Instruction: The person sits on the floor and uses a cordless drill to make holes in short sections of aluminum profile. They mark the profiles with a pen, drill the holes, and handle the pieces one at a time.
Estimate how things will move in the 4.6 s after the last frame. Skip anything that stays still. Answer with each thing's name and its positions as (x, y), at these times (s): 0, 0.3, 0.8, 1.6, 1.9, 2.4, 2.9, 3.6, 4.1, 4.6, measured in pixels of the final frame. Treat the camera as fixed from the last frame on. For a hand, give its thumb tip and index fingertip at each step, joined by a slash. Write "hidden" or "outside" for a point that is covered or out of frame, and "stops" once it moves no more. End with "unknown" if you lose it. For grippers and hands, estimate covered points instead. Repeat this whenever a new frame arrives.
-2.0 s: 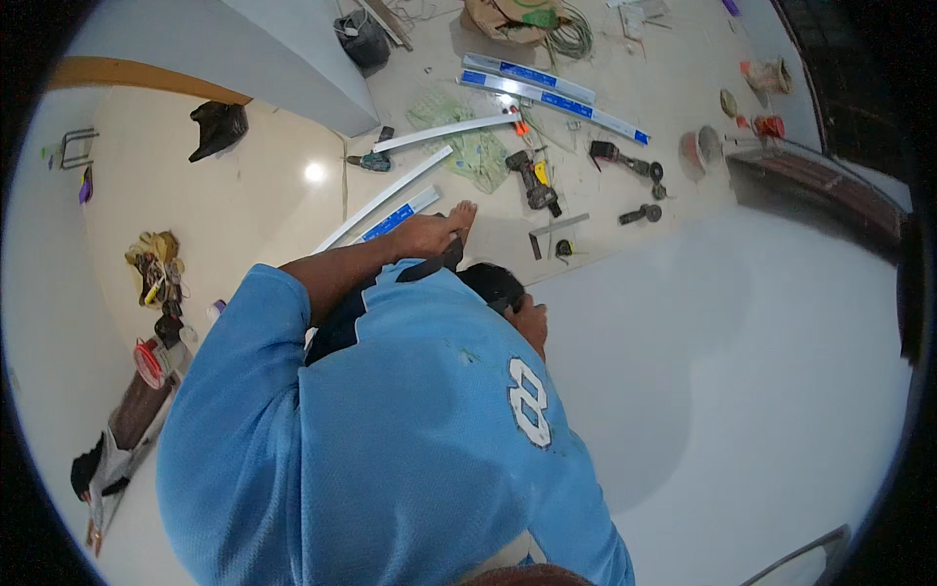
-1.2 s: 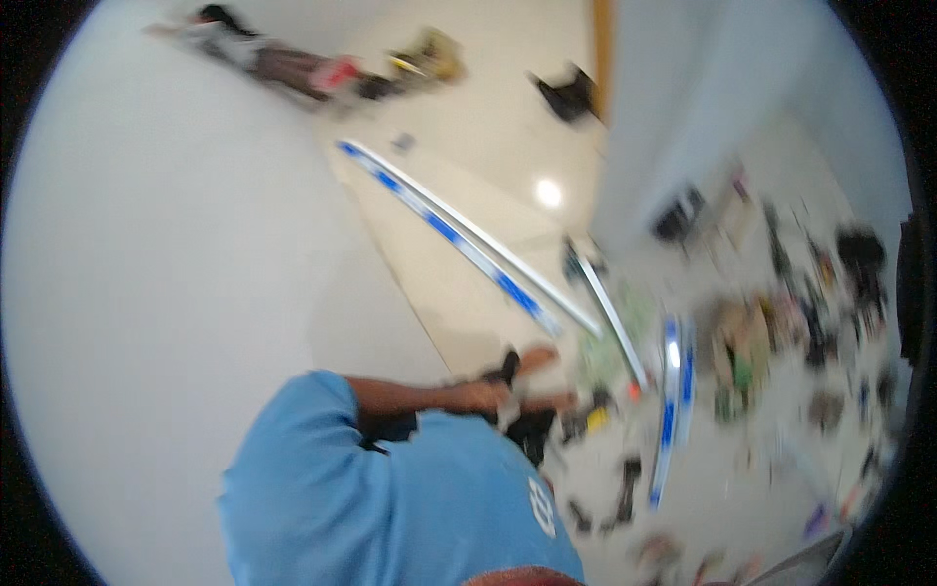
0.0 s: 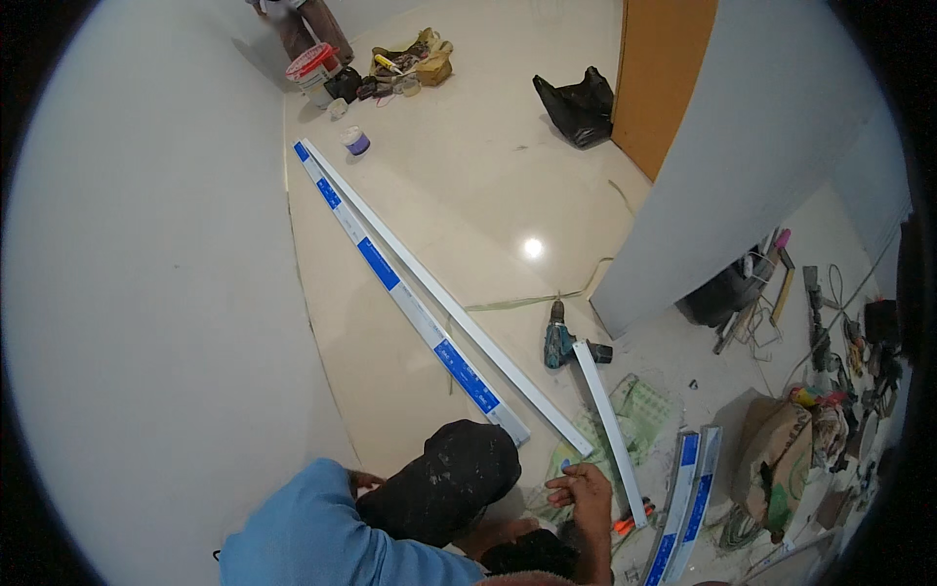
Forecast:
black and silver cordless drill: outside outside outside outside outside (544, 574) (547, 551) hidden hidden outside
gold drill bit: (565, 472) (591, 446) (635, 451) (668, 472) (621, 452) (619, 404) (622, 385) (645, 406) (664, 422) (660, 437)
left hand: (386, 463)/(380, 464) (453, 443)/(451, 442) (497, 447)/(498, 441) (604, 440)/(592, 438) (635, 442)/(634, 451) (626, 393)/(627, 399) (623, 382)/(626, 382) (626, 432)/(628, 434) (664, 440)/(670, 429) (664, 447)/(670, 437)
right hand: (571, 478)/(565, 472) (588, 459)/(582, 453) (628, 461)/(624, 454) (660, 478)/(661, 474) (623, 452)/(626, 450) (680, 548)/(683, 543) (545, 540)/(558, 550) (586, 534)/(589, 534) outside (599, 550)/(623, 531)

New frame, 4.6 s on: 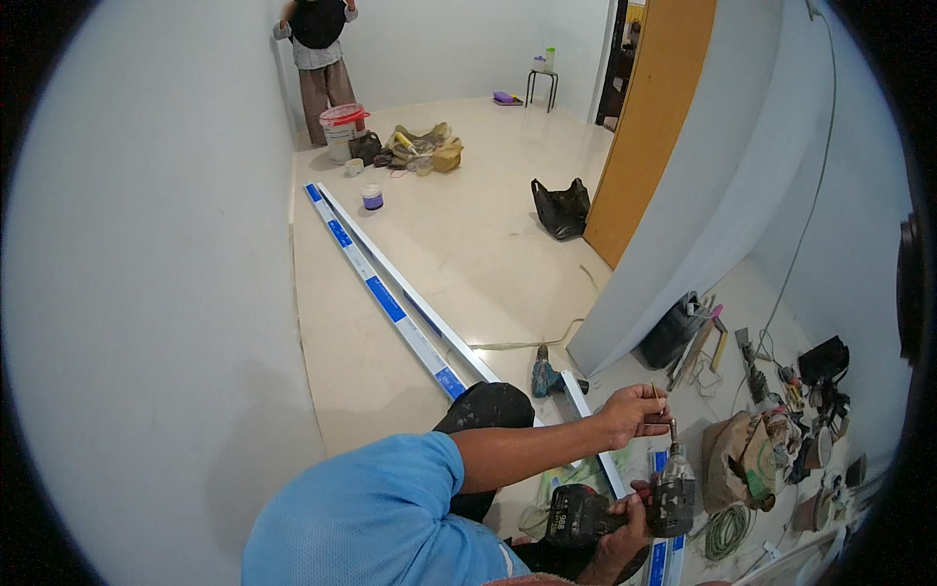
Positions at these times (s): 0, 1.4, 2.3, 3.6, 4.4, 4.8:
black and silver cordless drill: (638, 505) (627, 527) (616, 553) (567, 511) (565, 505) (558, 505)
long white aluminum profile with blue labels: (413, 294) (413, 294) (468, 349) (519, 236) (453, 191) (456, 186)
gold drill bit: (656, 396) (685, 418) (690, 446) (666, 358) (699, 324) (688, 319)
left hand: (662, 400)/(663, 396) (681, 436)/(688, 440) (543, 456)/(552, 448) (675, 315)/(699, 289) (680, 265)/(714, 224) (680, 261)/(712, 220)
right hand: (634, 499)/(647, 482) (628, 523)/(636, 491) (633, 552)/(653, 511) (579, 495)/(614, 464) (572, 504)/(658, 476) (554, 505)/(637, 472)

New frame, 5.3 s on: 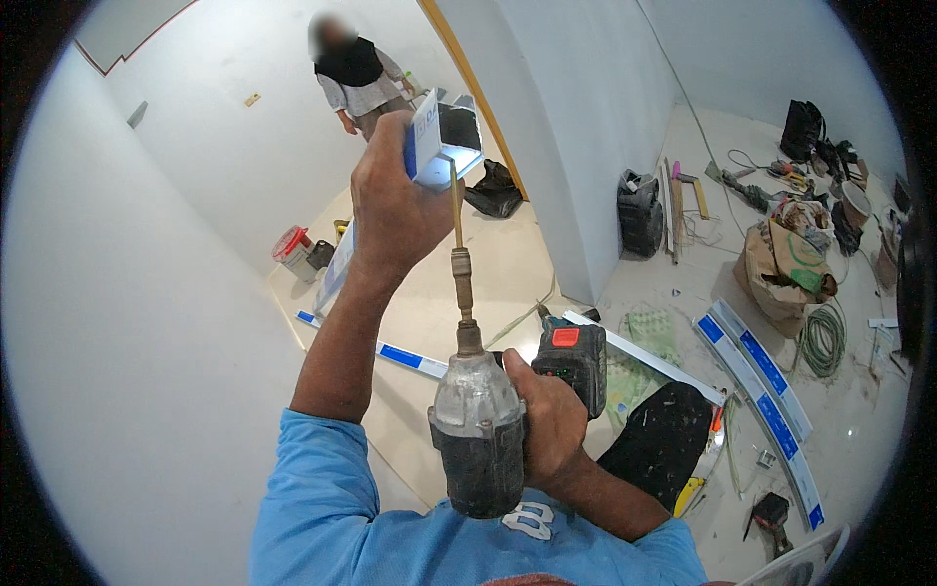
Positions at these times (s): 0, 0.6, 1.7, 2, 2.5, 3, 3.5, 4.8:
long white aluminum profile with blue labels: (346, 246) (344, 252) (349, 251) (349, 251) (347, 252) (346, 256) (342, 259) (339, 271)
left hand: (453, 164)/(424, 128) (450, 170)/(420, 130) (456, 173)/(427, 135) (455, 172)/(425, 135) (453, 171)/(426, 137) (454, 177)/(425, 140) (450, 174)/(421, 140) (443, 187)/(420, 152)

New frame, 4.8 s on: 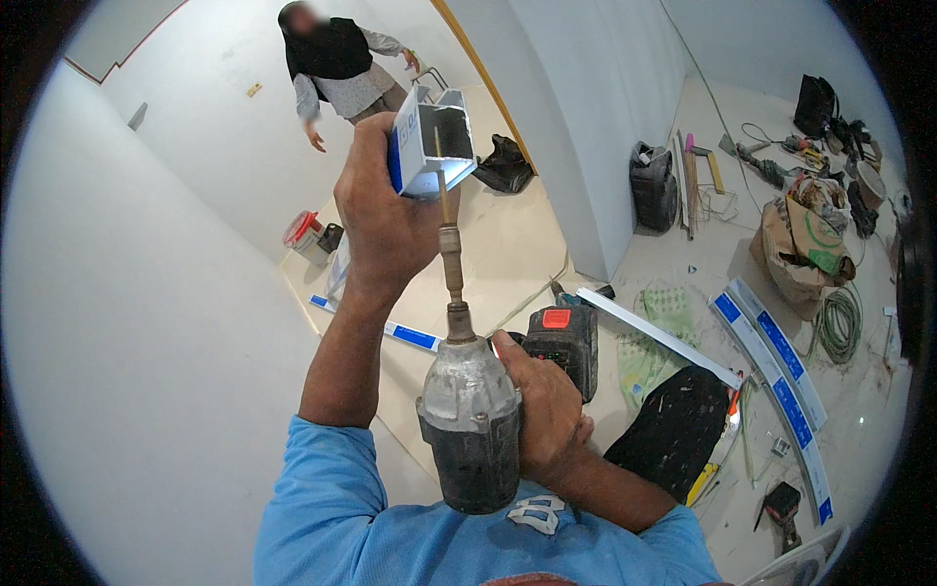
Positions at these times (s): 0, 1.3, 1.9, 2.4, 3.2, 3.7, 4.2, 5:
black and silver cordless drill: (483, 404) (492, 401) (498, 393) (510, 377) (545, 361) (563, 353) stops
long white aluminum profile with blue labels: (343, 256) (346, 252) (354, 251) (374, 234) (403, 219) (418, 212) (429, 204) (431, 210)
gold drill bit: (442, 182) (460, 176) (466, 168) (497, 157) (533, 139) (558, 137) (570, 149) (574, 158)
left hand: (438, 166)/(409, 129) (459, 176)/(422, 132) (463, 185)/(428, 140) (483, 179)/(458, 134) (518, 174)/(495, 126) (541, 166)/(518, 123) (555, 159)/(532, 117) (558, 154)/(536, 117)
right hand: (486, 399)/(507, 334) (486, 394)/(516, 327) (498, 391)/(518, 323) (488, 368)/(532, 309) (522, 345)/(591, 279) (546, 332)/(601, 273) (567, 332)/(605, 276) (563, 323)/(609, 270)

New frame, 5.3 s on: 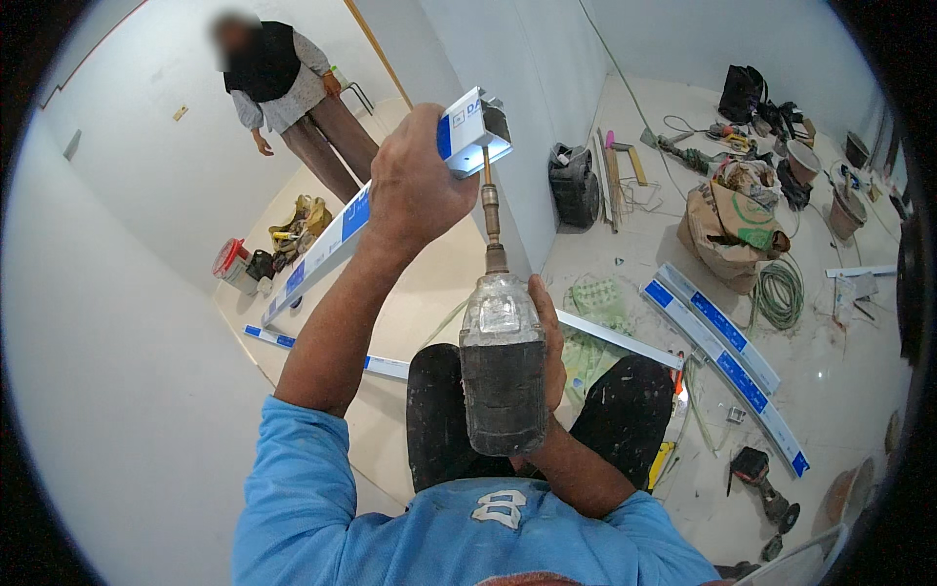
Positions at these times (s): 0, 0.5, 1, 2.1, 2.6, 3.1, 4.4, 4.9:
black and silver cordless drill: (504, 359) (506, 364) (510, 373) (518, 395) (630, 290) (587, 391) (585, 402) (585, 402)
long white aluminum profile with blue labels: (348, 223) (348, 225) (347, 219) (341, 219) (361, 244) (381, 267) hidden hidden
left hand: (469, 159)/(447, 123) (471, 158)/(445, 124) (467, 154)/(441, 117) (454, 146)/(434, 115) unknown
right hand: (494, 334)/(529, 278) (500, 339)/(536, 279) (497, 341)/(524, 290) (505, 350)/(523, 296) (635, 261)/(655, 237) (589, 405)/(594, 388) (596, 387)/(606, 385) (590, 362)/(596, 362)

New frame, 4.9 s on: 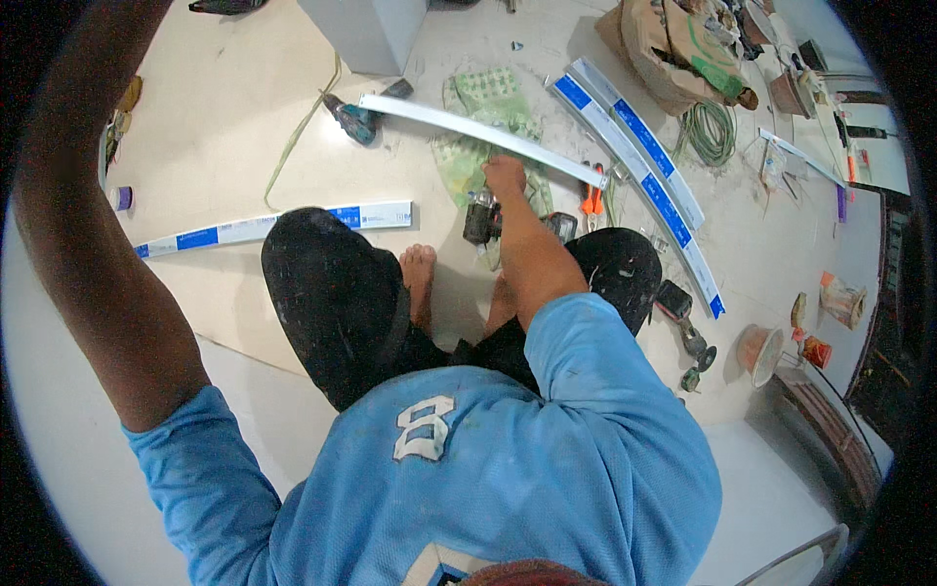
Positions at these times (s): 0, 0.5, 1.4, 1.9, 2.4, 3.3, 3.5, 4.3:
black and silver cordless drill: (495, 221) (495, 221) (495, 221) (495, 221) (503, 266) (486, 275) (475, 258) hidden
long white aluminum profile with blue labels: hidden hidden (51, 159) hidden hidden (89, 139) (90, 120) (45, 227)
gold drill bit: hidden hidden hidden (480, 175) (481, 193) (483, 181) (469, 167) (631, 111)
right hand: (481, 165)/(488, 165) (494, 158)/(492, 165) (470, 184)/(474, 179) (463, 206)/(471, 192) (477, 257)/(489, 225) (491, 261)/(491, 252) (470, 246)/(471, 224) (509, 434)/(593, 244)

